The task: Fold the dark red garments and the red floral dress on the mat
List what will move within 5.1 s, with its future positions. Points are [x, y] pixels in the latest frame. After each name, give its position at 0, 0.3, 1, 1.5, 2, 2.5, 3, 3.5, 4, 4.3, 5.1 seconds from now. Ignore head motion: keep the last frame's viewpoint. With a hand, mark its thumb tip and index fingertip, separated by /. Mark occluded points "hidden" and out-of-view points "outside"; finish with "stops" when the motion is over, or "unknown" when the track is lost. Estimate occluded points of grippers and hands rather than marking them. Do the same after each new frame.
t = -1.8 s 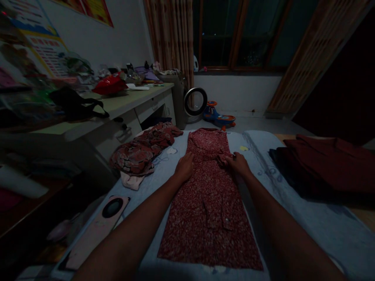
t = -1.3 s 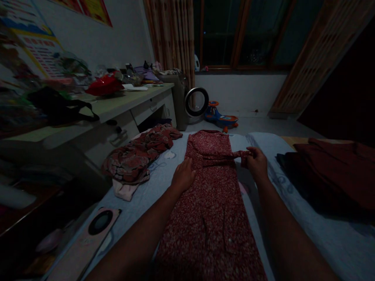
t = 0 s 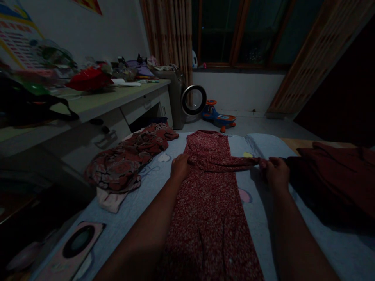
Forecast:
left hand: [186, 162]/[191, 157] [186, 163]/[192, 156] [197, 161]/[197, 156] [199, 162]/[200, 163] [197, 163]/[200, 159] [197, 156]/[200, 155] [196, 157]/[201, 155] [194, 163]/[197, 158] [200, 169]/[202, 158] [195, 161]/[199, 155] [193, 159]/[195, 155]

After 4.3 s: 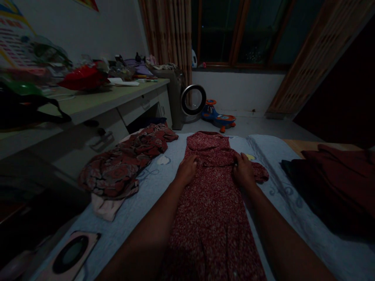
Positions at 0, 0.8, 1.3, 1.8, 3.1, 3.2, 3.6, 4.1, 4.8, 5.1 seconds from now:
red floral dress: [209, 191] [206, 191] [206, 190] [206, 190] [203, 186] [202, 186] [203, 185] [202, 184] [207, 187] [209, 189]
left hand: [195, 164]/[199, 157] [194, 162]/[196, 157] [196, 170]/[197, 169] [193, 165]/[197, 164] [192, 165]/[194, 158] [192, 165]/[194, 159] [192, 165]/[192, 157] [192, 164]/[192, 156] [196, 167]/[195, 159] [196, 167]/[195, 158]
right hand: [237, 165]/[235, 153] [209, 159]/[203, 155] [208, 163]/[199, 155] [203, 168]/[199, 154] [193, 143]/[193, 138] [193, 143]/[193, 140] [197, 139]/[196, 136] [191, 145]/[189, 143] [220, 146]/[216, 141] [250, 168]/[253, 162]

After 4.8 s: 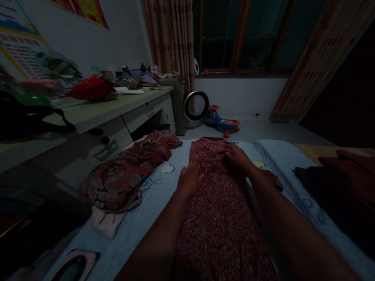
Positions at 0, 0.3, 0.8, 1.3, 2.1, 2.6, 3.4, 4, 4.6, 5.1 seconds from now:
red floral dress: [214, 197] [216, 200] [217, 205] [215, 202] [215, 199] [214, 200] [214, 200] [215, 200] [216, 199] [222, 201]
left hand: [202, 175]/[200, 166] [202, 175]/[200, 166] [206, 178]/[202, 165] [206, 154]/[209, 152] [210, 156]/[206, 150] [210, 156]/[205, 150] [210, 155]/[206, 150] [211, 157]/[204, 148] [210, 157]/[207, 151] unknown
right hand: [226, 152]/[221, 147] [260, 176]/[263, 169] [283, 157]/[282, 153] [273, 169]/[273, 167] [279, 174]/[283, 175] [293, 163]/[287, 162] [292, 163]/[286, 164] [288, 164]/[295, 172] [289, 186]/[289, 187] [291, 184]/[288, 189]

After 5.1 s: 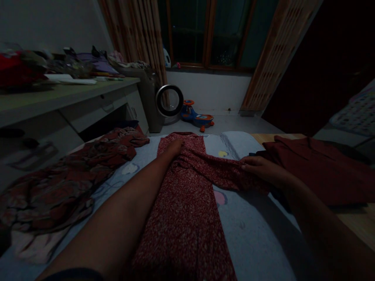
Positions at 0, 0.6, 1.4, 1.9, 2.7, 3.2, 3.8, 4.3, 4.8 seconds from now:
right hand: [239, 168]/[239, 172] [242, 165]/[243, 166] [249, 157]/[247, 164] [240, 163]/[237, 161] [237, 164]/[235, 161] [226, 177]/[222, 168] [226, 175]/[224, 180] [223, 166]/[222, 168] [213, 163]/[214, 158]

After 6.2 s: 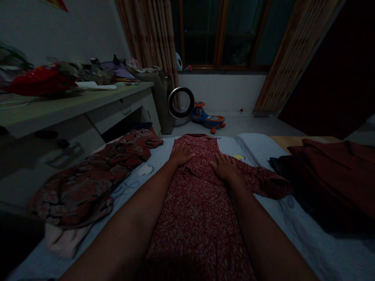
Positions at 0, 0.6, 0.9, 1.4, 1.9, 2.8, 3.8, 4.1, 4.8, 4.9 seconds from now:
red floral dress: [197, 193] [197, 193] [198, 193] [197, 193] [198, 193] [199, 193] [197, 214] [201, 211] [200, 216] [201, 214]
left hand: [194, 155]/[190, 147] [195, 154]/[190, 147] [196, 155]/[190, 147] [196, 157]/[190, 147] [196, 156]/[189, 147] [192, 151]/[188, 142] [197, 222]/[198, 200] [197, 222]/[197, 201] [199, 258]/[200, 226] [199, 258]/[199, 225]
right hand: [211, 162]/[216, 155] [196, 167]/[194, 160] [213, 159]/[213, 160] [211, 162]/[215, 154] [217, 159]/[218, 153] [211, 163]/[211, 159] [201, 213]/[199, 196] [217, 213]/[220, 195] [212, 231]/[212, 209] [218, 229]/[220, 207]

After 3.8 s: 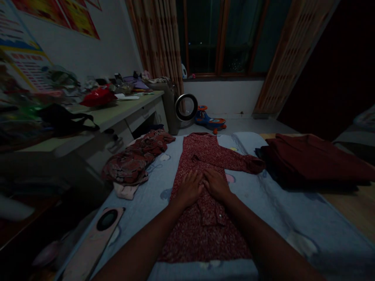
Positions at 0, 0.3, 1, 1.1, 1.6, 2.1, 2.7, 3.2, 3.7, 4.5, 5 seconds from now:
left hand: [202, 186]/[202, 175] [202, 186]/[202, 175] [204, 203]/[204, 188] [204, 203]/[204, 188] [204, 202]/[203, 187] [205, 202]/[204, 187] [203, 202]/[202, 189] [208, 226]/[204, 206] [191, 194]/[189, 182] [189, 198]/[188, 185] [190, 177]/[189, 167]
right hand: [205, 181]/[203, 173] [215, 182]/[218, 172] [212, 190]/[212, 180] [215, 189]/[217, 178] [211, 196]/[209, 184] [214, 200]/[214, 185] [222, 206]/[222, 190] [220, 212]/[220, 196] [208, 189]/[207, 180] [243, 158]/[250, 158] [251, 160]/[253, 159]

